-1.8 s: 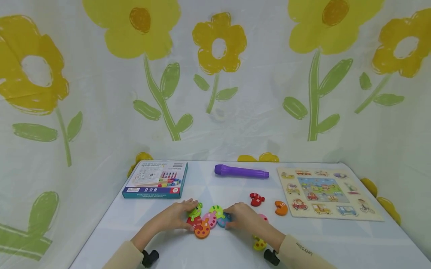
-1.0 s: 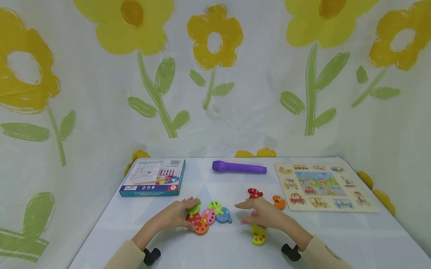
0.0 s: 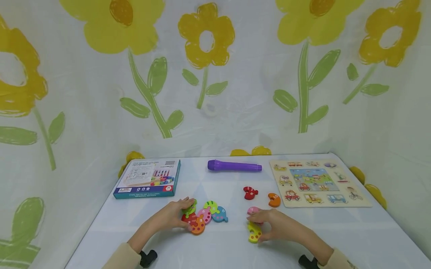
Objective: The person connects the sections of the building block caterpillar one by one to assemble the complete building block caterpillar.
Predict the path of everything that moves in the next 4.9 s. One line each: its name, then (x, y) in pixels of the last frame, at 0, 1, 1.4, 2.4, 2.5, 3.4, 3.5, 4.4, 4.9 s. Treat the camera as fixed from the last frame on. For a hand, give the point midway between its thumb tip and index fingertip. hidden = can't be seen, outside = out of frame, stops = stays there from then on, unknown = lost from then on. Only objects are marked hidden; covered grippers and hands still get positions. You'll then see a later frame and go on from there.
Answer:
yellow caterpillar block: (255, 233) (254, 233) (252, 232) (240, 226) (239, 227) (230, 222) (230, 221) stops
right hand: (250, 233) (250, 234) (247, 233) (235, 226) (234, 226) (227, 222) stops

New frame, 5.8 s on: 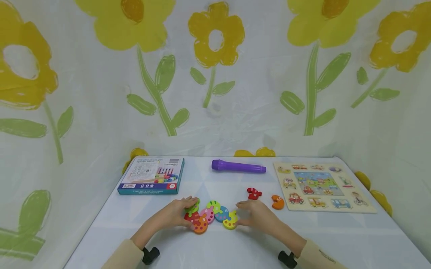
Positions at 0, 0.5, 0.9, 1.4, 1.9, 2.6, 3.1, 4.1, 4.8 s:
red caterpillar block: (254, 194) (254, 194) (254, 194) (253, 194) (253, 193) (253, 193) (253, 195) (249, 200) (242, 208)
right hand: (234, 217) (244, 207) (249, 205) (250, 200) (251, 197) (250, 197) (250, 198) (245, 204) (240, 210)

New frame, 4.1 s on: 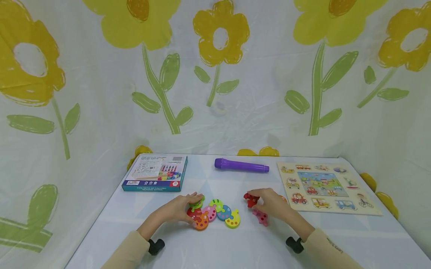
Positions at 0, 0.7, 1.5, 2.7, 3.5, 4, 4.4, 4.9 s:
red caterpillar block: (251, 200) (245, 207) (240, 211) stops
right hand: (248, 203) (243, 209) (238, 212) (237, 213) (251, 213) (258, 218) stops

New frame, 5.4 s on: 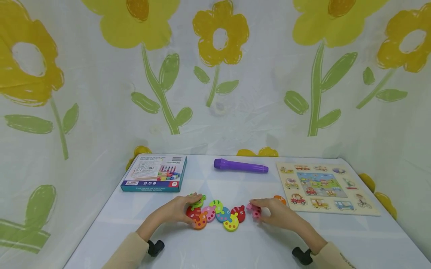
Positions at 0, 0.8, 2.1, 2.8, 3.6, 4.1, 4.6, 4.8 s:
pink caterpillar block: (255, 211) (245, 207) stops
orange caterpillar tail block: (280, 200) (280, 200) hidden (280, 203) (280, 203) (277, 205) (269, 209) (267, 210)
right hand: (253, 213) (244, 208) (254, 209) (272, 205) (278, 205) (275, 207) (268, 211) (265, 212)

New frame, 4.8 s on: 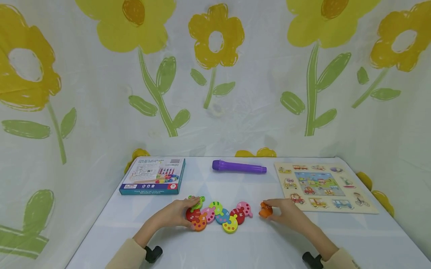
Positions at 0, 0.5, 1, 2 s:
orange caterpillar tail block: (265, 210) (259, 215) (257, 215) (253, 216)
right hand: (264, 212) (258, 216) (256, 218) (252, 219)

